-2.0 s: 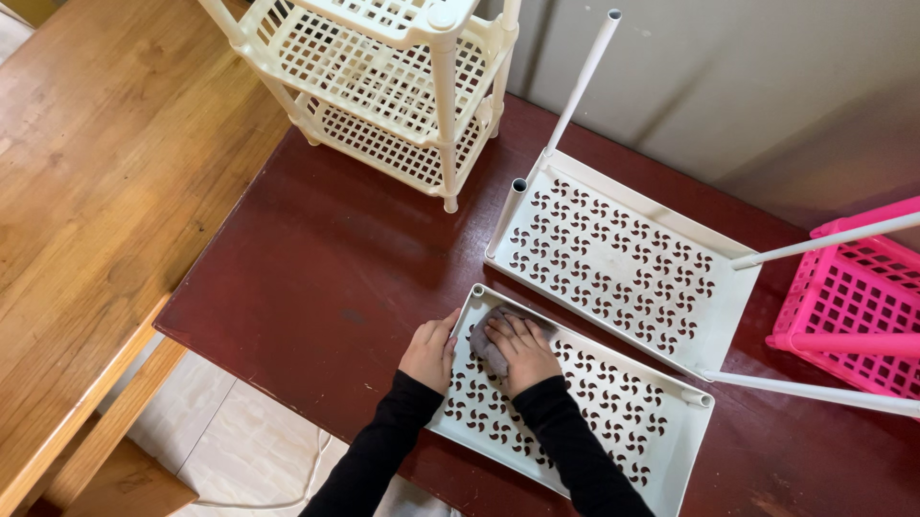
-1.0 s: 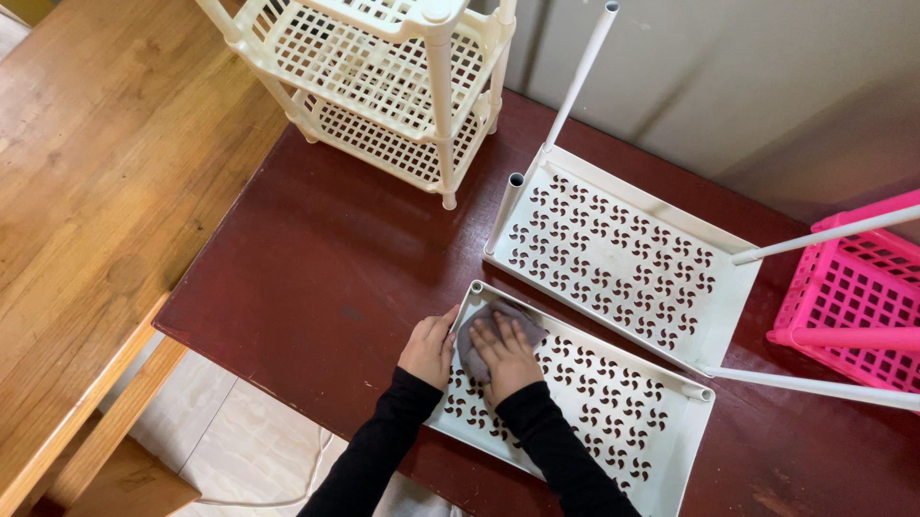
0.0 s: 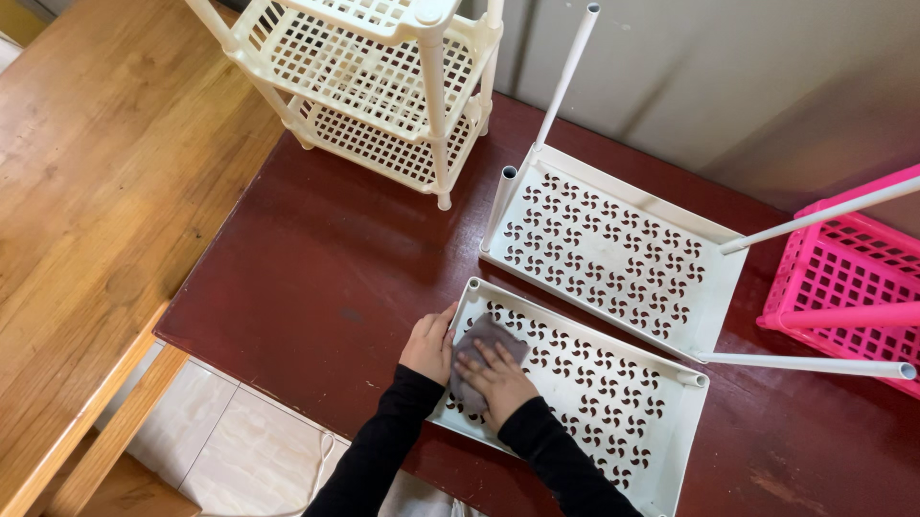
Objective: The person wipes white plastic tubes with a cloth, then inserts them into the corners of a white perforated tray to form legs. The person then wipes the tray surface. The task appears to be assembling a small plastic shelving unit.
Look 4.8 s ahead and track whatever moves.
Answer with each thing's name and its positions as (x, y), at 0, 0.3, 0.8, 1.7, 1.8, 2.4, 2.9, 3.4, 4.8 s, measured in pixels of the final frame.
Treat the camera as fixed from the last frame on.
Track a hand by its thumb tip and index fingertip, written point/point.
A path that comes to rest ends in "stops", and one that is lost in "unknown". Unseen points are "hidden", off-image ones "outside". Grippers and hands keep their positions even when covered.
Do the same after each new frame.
grey cleaning cloth: (487, 356) (499, 337) (511, 330) (512, 340) (518, 333) (505, 338) (509, 335) (497, 332) (484, 321)
right hand: (484, 397)/(456, 360) (496, 363)/(475, 329) (507, 352)/(487, 321) (506, 376)/(491, 333) (516, 372)/(503, 328) (502, 374)/(479, 333) (500, 375)/(481, 328) (482, 380)/(470, 327) (486, 357)/(462, 314)

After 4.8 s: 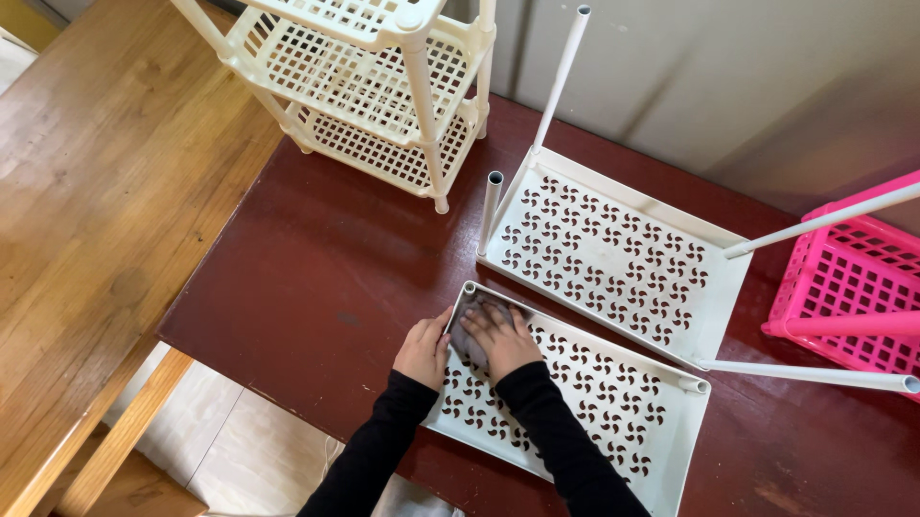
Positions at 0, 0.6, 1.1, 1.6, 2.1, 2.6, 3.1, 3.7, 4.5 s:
grey cleaning cloth: (483, 327) (484, 326) (483, 323) (471, 345) (494, 337) (499, 335) (494, 335) (487, 338) (494, 332)
left hand: (446, 336)/(451, 307) (446, 334)/(451, 306) (445, 334)/(450, 306) (443, 333)/(448, 304) (442, 332)/(447, 303) (446, 339)/(448, 307) (438, 367)/(440, 335) stops
right hand: (486, 364)/(461, 320) (478, 366)/(461, 319) (474, 356)/(463, 314) (468, 390)/(447, 341) (481, 381)/(476, 326) (487, 370)/(484, 321) (477, 352)/(472, 315) (476, 372)/(459, 328) (462, 361)/(468, 311)

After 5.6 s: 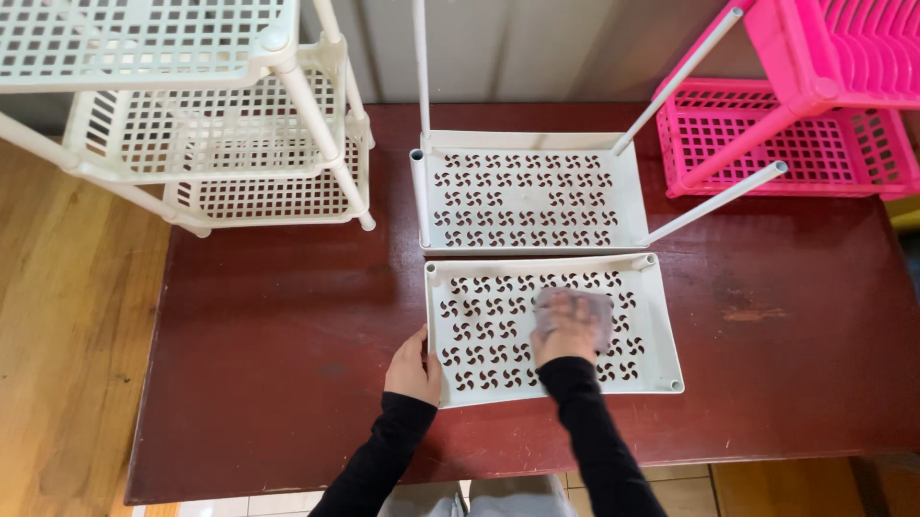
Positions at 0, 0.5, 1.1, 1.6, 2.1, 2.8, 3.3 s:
grey cleaning cloth: (574, 317) (628, 339) (599, 337) (497, 346) (491, 342) (485, 321) (586, 312)
left hand: (433, 353)/(425, 329) (434, 346)/(427, 327) (434, 347)/(427, 329) (436, 346)/(428, 327) (439, 346)/(431, 327) (443, 346)/(435, 327) (432, 328)/(423, 301)
right hand: (541, 334)/(544, 337) (586, 342)/(607, 310) (577, 352)/(578, 328) (483, 375)/(490, 358) (476, 371)/(477, 332) (472, 352)/(473, 313) (545, 322)/(564, 298)

